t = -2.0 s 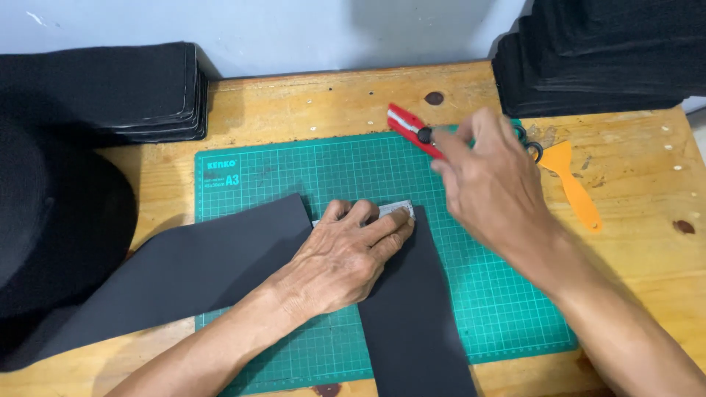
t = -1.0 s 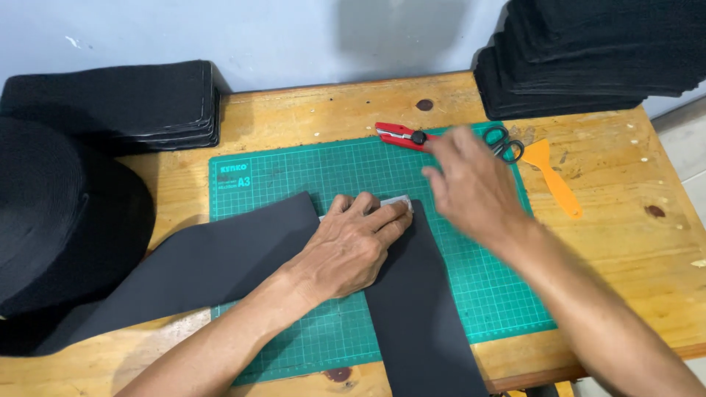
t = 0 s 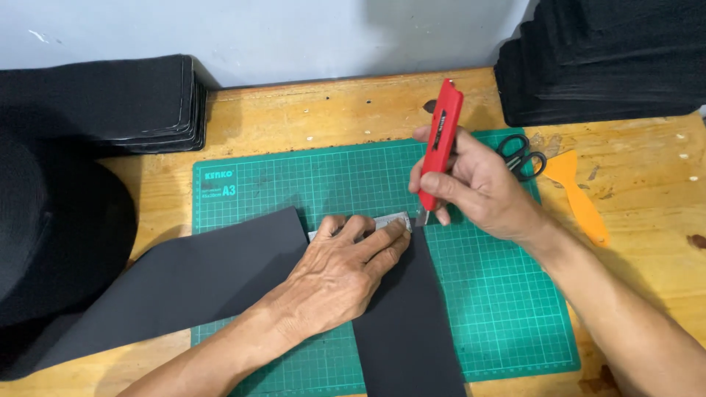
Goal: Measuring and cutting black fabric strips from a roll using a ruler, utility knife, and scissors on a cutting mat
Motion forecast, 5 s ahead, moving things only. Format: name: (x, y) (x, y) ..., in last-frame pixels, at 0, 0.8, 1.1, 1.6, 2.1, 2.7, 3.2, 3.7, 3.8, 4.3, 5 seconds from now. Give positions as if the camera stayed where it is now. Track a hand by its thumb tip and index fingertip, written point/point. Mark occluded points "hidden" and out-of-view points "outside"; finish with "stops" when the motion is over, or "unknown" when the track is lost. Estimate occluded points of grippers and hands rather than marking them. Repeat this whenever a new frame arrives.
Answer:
red utility knife: (439, 149) (417, 154) (416, 155) (409, 149) (429, 147) stops
left hand: (391, 256)/(409, 232) (390, 260)/(408, 236) (389, 258)/(407, 236) (388, 259)/(408, 235) (387, 260)/(408, 236) (388, 261)/(409, 235) (390, 262)/(408, 236) (374, 255)/(391, 237) (375, 252)/(391, 232) (372, 258)/(404, 228) (385, 240)/(386, 224)
right hand: (423, 181)/(412, 135) (402, 192)/(393, 137) (402, 199)/(398, 161) (395, 197)/(392, 152) (428, 174)/(434, 140) (420, 223)/(420, 227) (420, 223)/(421, 227) (424, 221)/(419, 229) (423, 223)/(420, 228) (418, 228)/(419, 233) (409, 227)/(408, 228)

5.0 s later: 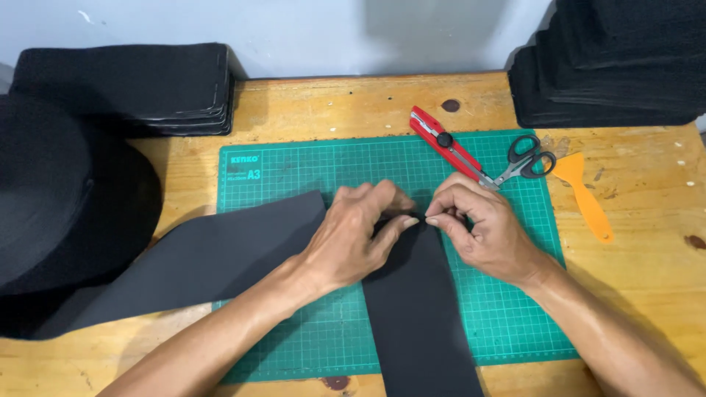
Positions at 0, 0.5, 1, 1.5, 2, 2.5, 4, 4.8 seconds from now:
cut black fabric strip: (420, 311) (442, 316) (445, 319) (438, 318) (437, 314) (435, 313) (415, 318) (414, 317)
left hand: (408, 223)/(409, 209) (406, 222)/(408, 201) (407, 222)/(408, 200) (405, 209)/(400, 189) (412, 211)/(405, 179) (415, 211)/(400, 187) (412, 209)/(402, 184) (414, 216)/(403, 186)
right hand: (429, 213)/(428, 214) (426, 211)/(425, 212) (426, 213)/(420, 218) (419, 214)/(417, 201) (429, 200)/(427, 203) (427, 209)/(426, 210) (432, 213)/(426, 218) (442, 221)/(430, 227)

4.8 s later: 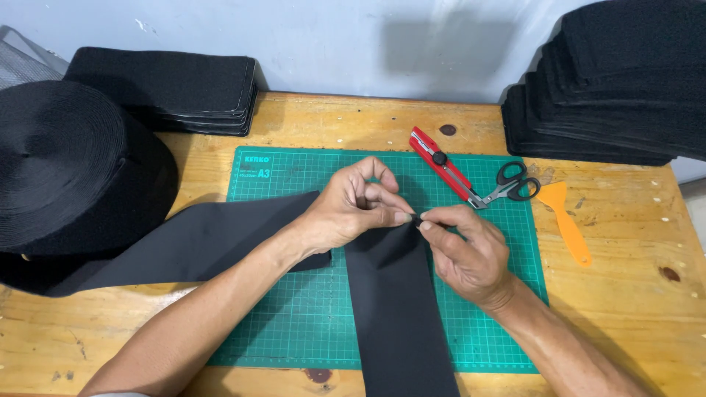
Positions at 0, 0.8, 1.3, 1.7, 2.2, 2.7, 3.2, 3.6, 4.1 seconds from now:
left hand: (406, 220)/(398, 193) (402, 219)/(401, 197) (399, 216)/(397, 195) (403, 215)/(398, 194) (400, 213)/(396, 195) (403, 214)/(398, 193) (405, 224)/(400, 199) (412, 236)/(416, 221) (403, 230)/(402, 224)
right hand: (430, 226)/(419, 231) (419, 222)/(418, 226) (420, 210)/(417, 213) (422, 210)/(416, 213) (420, 210)/(413, 207) (418, 214)/(416, 211) (424, 223)/(421, 223) (443, 206)/(439, 207) (524, 181)/(509, 173)

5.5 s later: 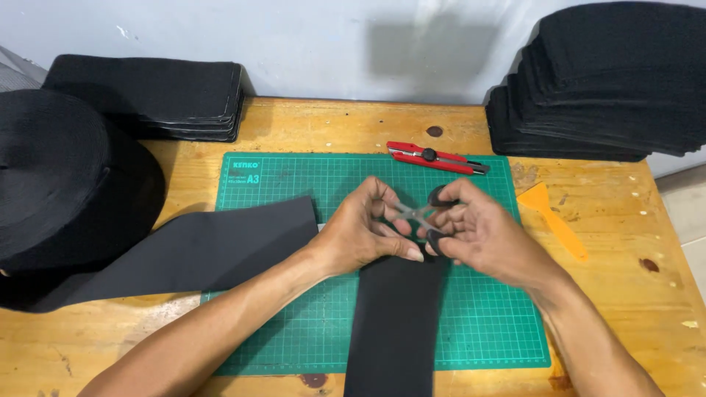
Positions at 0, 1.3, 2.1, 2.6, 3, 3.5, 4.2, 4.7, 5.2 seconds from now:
black-handled scissors: (428, 218) (451, 190) (467, 185) (404, 234) (405, 229) (404, 228) (400, 230) (401, 231) (419, 249)
cut black fabric strip: (396, 322) (403, 140) (403, 165) (379, 134) (387, 150) (387, 153) (390, 158) (390, 158) (386, 154)
left hand: (417, 254)/(394, 211) (405, 209)/(384, 192) (388, 216)/(390, 184) (366, 175)/(361, 146) (381, 193)/(379, 162) (384, 196)/(381, 166) (386, 201)/(384, 169) (385, 203)/(383, 171) (382, 199)/(378, 165)
right hand: (435, 245)/(434, 208) (423, 212)/(450, 193) (445, 201)/(462, 189) (402, 253)/(401, 268) (402, 248)/(404, 264) (401, 245)/(398, 261) (407, 245)/(415, 271) (405, 245)/(410, 269) (417, 283)/(421, 276)

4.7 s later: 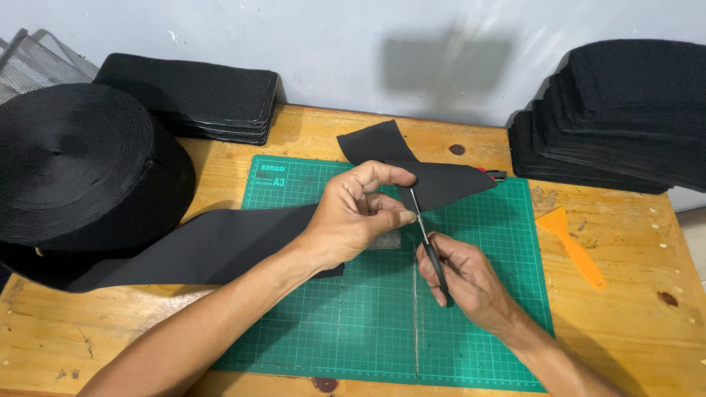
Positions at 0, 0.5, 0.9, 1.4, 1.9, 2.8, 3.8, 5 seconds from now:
black-handled scissors: (427, 243) (441, 263) (502, 229) (515, 225) stops
steel ruler: (383, 240) (383, 240) (383, 240) (383, 240) (383, 240) (387, 240) (391, 239) (320, 238)
cut black fabric strip: (419, 172) (415, 168) (414, 169) (417, 177) (516, 201) (458, 319) (463, 333) (450, 332)
left hand: (411, 215)/(411, 184) (408, 211)/(406, 178) (409, 216)/(409, 188) (424, 244)/(426, 208) (388, 192)/(386, 179) (381, 245)/(386, 235) (355, 307)/(390, 224) (383, 241)/(386, 244)
right hand: (428, 257)/(430, 282) (436, 296)/(439, 290) (507, 252)/(525, 250) (453, 230)/(453, 234) (597, 197)/(598, 180) (464, 233)/(460, 227) (429, 231)/(428, 239) (430, 233)/(425, 228)

